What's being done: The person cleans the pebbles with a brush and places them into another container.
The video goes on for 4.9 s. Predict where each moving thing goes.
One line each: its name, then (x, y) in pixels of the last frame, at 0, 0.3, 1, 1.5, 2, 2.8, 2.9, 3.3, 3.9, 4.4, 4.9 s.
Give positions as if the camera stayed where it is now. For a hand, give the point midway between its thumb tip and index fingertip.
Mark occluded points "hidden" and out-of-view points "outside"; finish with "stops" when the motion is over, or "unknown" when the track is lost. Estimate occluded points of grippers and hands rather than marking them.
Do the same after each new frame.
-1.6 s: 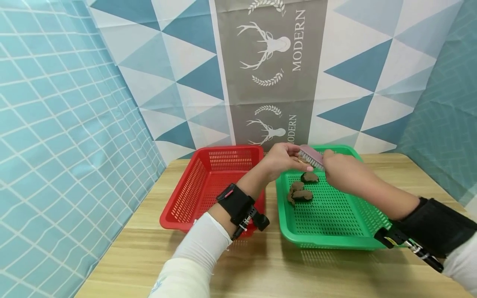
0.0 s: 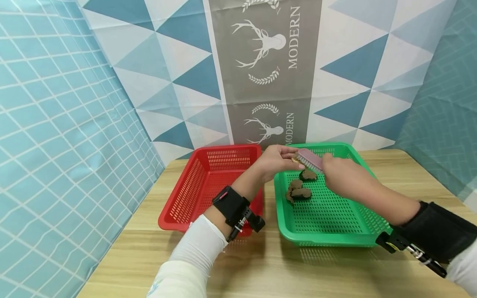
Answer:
pink scrubbing brush: (312, 161) (311, 157) (314, 159) (320, 161) (317, 161) (323, 162) (324, 163) (315, 166) (318, 164) (319, 157) (325, 159)
tan pebble: (298, 161) (305, 164) (302, 164) (302, 161) (313, 172) (311, 172) (309, 172) (308, 174) (308, 174) (308, 167) (302, 165)
left hand: (301, 159) (309, 164) (301, 161) (301, 158) (312, 166) (308, 165) (307, 165) (307, 165) (307, 166) (306, 158) (304, 164)
right hand: (326, 168) (324, 167) (328, 168) (334, 172) (331, 167) (339, 174) (340, 174) (330, 173) (333, 174) (333, 166) (341, 170)

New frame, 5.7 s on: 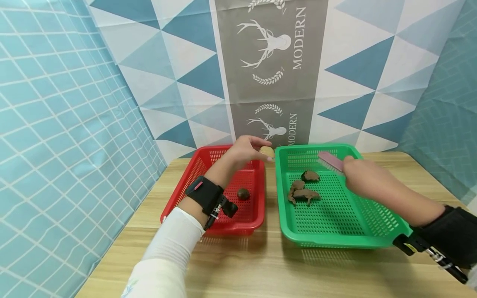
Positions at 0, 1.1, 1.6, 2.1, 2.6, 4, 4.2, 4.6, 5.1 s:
pink scrubbing brush: (332, 163) (333, 169) (332, 169) (331, 172) (331, 166) (336, 171) stops
tan pebble: (267, 151) hidden (221, 183) hidden hidden (218, 184) stops
left hand: (269, 153) (217, 179) (216, 185) (220, 179) (270, 158) (303, 187) (301, 184) (302, 185) (301, 181)
right hand: (349, 174) (348, 178) (345, 179) (345, 184) (342, 177) (347, 182) (345, 183) stops

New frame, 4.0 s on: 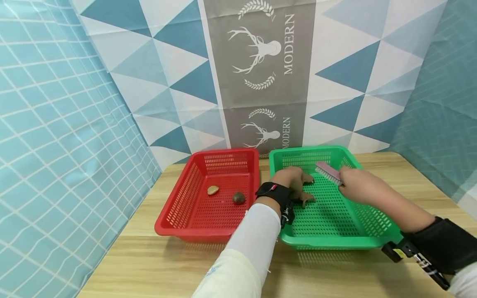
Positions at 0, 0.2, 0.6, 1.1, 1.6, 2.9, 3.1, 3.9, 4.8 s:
pink scrubbing brush: (329, 173) (328, 173) (326, 174) (327, 175) (332, 168) (330, 152) (329, 153) (326, 159) (328, 158)
white pebble: hidden hidden hidden (297, 182) (311, 166) (313, 148) (313, 150) stops
left hand: (298, 190) (296, 187) (297, 188) (295, 184) (314, 167) (307, 143) (308, 146) (311, 152) (311, 150)
right hand: (339, 184) (338, 185) (335, 186) (336, 186) (340, 178) (340, 164) (338, 164) (321, 173) (325, 171)

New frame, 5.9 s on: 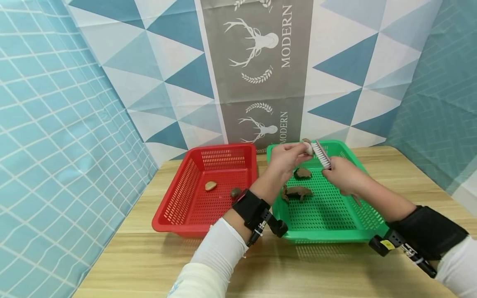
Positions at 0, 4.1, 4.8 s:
white pebble: (306, 147) (302, 156) (302, 159)
left hand: (308, 147) (300, 152) (301, 155)
right hand: (322, 169) (332, 172) (334, 170)

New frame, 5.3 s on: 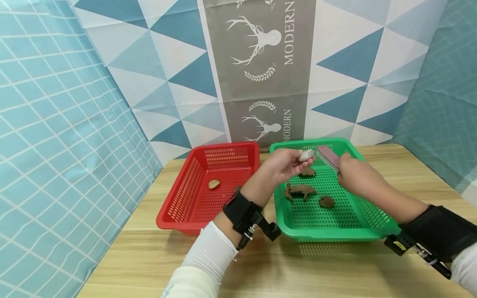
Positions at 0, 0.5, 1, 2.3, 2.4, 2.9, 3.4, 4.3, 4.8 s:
pink scrubbing brush: (329, 159) (332, 166) (338, 174) (339, 185) (340, 185) (338, 182) (340, 181) (334, 176) hidden
white pebble: (306, 155) (297, 152) (273, 151) (224, 181) (224, 185) (220, 195) stops
left hand: (304, 151) (300, 153) (275, 152) (222, 184) (220, 188) (215, 198) unknown
right hand: (343, 167) (345, 176) (350, 184) (351, 196) (350, 196) (348, 194) (350, 192) (342, 189) unknown

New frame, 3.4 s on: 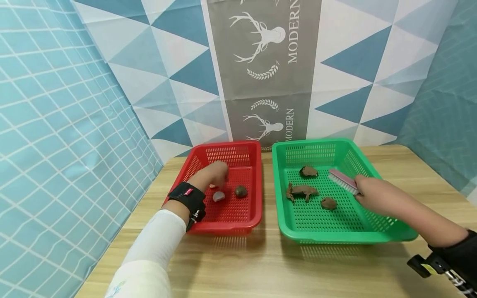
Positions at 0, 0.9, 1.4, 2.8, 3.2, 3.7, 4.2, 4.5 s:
pink scrubbing brush: (344, 182) (337, 177) hidden (351, 167) (351, 158) (338, 155) (339, 162) (339, 156)
dark mud-covered pebble: (303, 191) (303, 191) (303, 191) (324, 171) (324, 152) (326, 154) (319, 150) (327, 156)

